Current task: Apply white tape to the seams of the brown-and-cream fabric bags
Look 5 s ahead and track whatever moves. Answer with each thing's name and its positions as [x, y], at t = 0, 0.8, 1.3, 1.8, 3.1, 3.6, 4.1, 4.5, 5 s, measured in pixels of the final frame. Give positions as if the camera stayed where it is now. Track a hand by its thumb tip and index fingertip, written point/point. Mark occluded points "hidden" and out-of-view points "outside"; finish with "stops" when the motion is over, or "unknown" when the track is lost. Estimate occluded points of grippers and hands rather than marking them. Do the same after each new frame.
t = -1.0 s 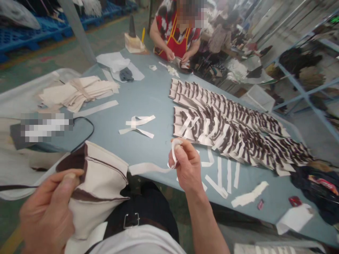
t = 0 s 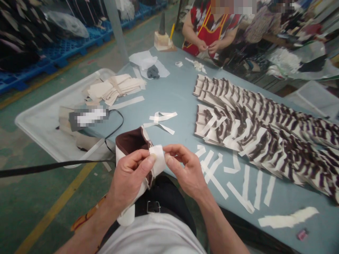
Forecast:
brown-and-cream fabric bag: [132, 150] [125, 170] [117, 175] [138, 152] [143, 166] [142, 166] [141, 167] [140, 165] [140, 162]
white tape strip: [157, 159] [147, 148] [123, 146] [128, 122] [149, 149] [147, 148] [145, 148] [143, 146] [143, 143]
left hand: [159, 158]/[156, 164] [113, 140]/[126, 165] [121, 156]/[126, 167] [128, 148]/[132, 155] [146, 152]/[150, 152] [148, 151]/[151, 152] [146, 152]/[149, 152] [143, 151]/[147, 150] [142, 147]/[147, 146]
right hand: [162, 157]/[161, 152] [148, 143]/[149, 150] [124, 143]/[127, 147] [128, 117]/[132, 124] [149, 141]/[151, 148] [148, 142]/[149, 148] [147, 141]/[148, 147] [147, 140]/[148, 146] [150, 138]/[148, 139]

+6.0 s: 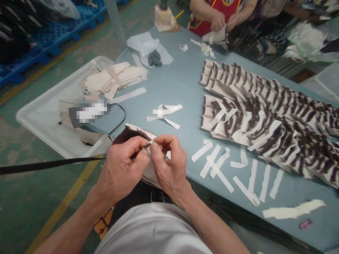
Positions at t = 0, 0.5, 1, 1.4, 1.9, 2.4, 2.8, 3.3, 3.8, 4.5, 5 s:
brown-and-cream fabric bag: [148, 168] [141, 156] [154, 172] [161, 179] [160, 181] [171, 184] [161, 178] [164, 157] [158, 159] [156, 158] [151, 177]
white tape strip: [151, 145] [156, 148] [159, 159] [164, 177] [164, 182] [160, 187] [168, 181] [164, 180] [162, 180] [163, 185] [162, 181]
left hand: [144, 149]/[151, 155] [146, 151]/[154, 156] [146, 144]/[150, 154] [148, 161]/[156, 167] [143, 156]/[153, 157] [145, 155]/[155, 159] [139, 161]/[148, 154] [157, 156]/[145, 172] [160, 163]/[152, 172] [155, 173]/[144, 184] [162, 161]/[143, 172]
right hand: [153, 144]/[153, 144] [155, 137]/[155, 133] [155, 143]/[152, 125] [156, 161]/[171, 157] [154, 155]/[172, 158] [160, 154]/[164, 161] [167, 158]/[164, 162] [170, 161]/[168, 168] [163, 166]/[167, 172] [156, 172]/[163, 175] [158, 167]/[172, 177]

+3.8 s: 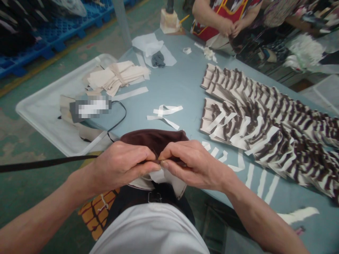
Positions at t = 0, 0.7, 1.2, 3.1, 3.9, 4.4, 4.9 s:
brown-and-cream fabric bag: [156, 155] [155, 155] [148, 172] [159, 164] [156, 150] [153, 150] [149, 152]
white tape strip: [159, 176] [160, 180] [159, 176] [156, 173] [156, 169] [153, 169] [152, 170]
left hand: [157, 159]/[150, 168] [153, 169]/[141, 179] [160, 156]/[141, 167] [142, 157]/[143, 165] [148, 156]/[144, 167] [149, 151]/[144, 162] [150, 158]/[146, 159]
right hand: [161, 162]/[164, 168] [153, 168]/[160, 172] [156, 161]/[168, 173] [160, 157]/[163, 167] [158, 155]/[161, 163] [157, 153]/[156, 161] [156, 152]/[156, 160]

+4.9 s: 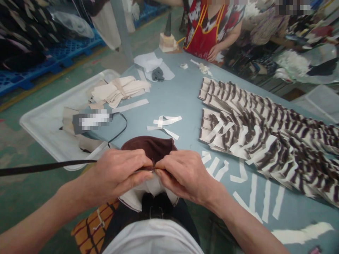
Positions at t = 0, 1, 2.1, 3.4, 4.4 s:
brown-and-cream fabric bag: [150, 166] [174, 176] [171, 193] [169, 214] [175, 204]
left hand: [151, 172]/[148, 173] [150, 140]/[138, 154] [158, 170]/[157, 184] [154, 183]/[156, 199] [167, 186]/[161, 201]
right hand: [158, 166]/[157, 174] [189, 155]/[195, 150] [157, 192]/[172, 169] [166, 183]/[171, 189] [172, 185]/[177, 187]

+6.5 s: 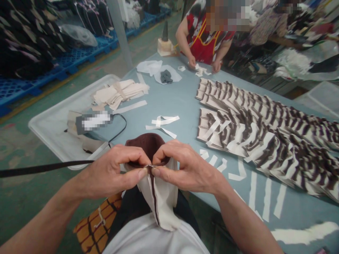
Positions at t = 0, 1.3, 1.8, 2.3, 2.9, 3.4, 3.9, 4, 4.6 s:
brown-and-cream fabric bag: [155, 183] [146, 165] [140, 155] [132, 147] [134, 146] [141, 144] [151, 152] [154, 154] [161, 173]
white tape strip: [167, 132] [167, 132] [159, 122] [148, 112] [148, 112] [157, 116] [168, 87] [170, 75] hidden
left hand: [148, 170]/[141, 178] [141, 160]/[136, 173] [132, 149]/[132, 161] [130, 142]/[134, 148] [130, 139]/[133, 147] [136, 137]/[139, 145] [148, 138]/[152, 138] [149, 137]/[154, 140] [169, 140]/[162, 146]
right hand: [151, 170]/[158, 171] [148, 160]/[148, 165] [163, 132]/[164, 133] [156, 129]/[157, 125] [152, 131]/[153, 126] [165, 133]/[168, 130] [172, 112]/[172, 116] [173, 108]/[173, 112] [175, 120]/[178, 115]

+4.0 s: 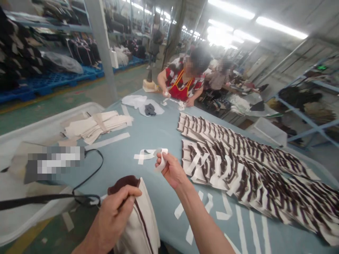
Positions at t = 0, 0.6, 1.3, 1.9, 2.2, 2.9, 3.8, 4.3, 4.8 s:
brown-and-cream fabric bag: [138, 219] outside outside outside outside outside [130, 241] outside outside
white tape strip: [161, 161] hidden hidden hidden hidden hidden outside outside outside
left hand: [133, 194]/[138, 195] [158, 206]/[149, 208] [144, 252]/outside [147, 247]/[140, 249] [125, 241]/[135, 244] outside [127, 241]/[132, 248] [130, 235]/[139, 235] [128, 241]/[138, 237]
right hand: [160, 152]/[160, 154] [162, 172]/[165, 168] [167, 213]/[154, 227] [149, 244]/[139, 250] [147, 244]/[138, 253] [138, 225]/[134, 234] outside [146, 238]/[139, 251] [141, 247]/[137, 253]

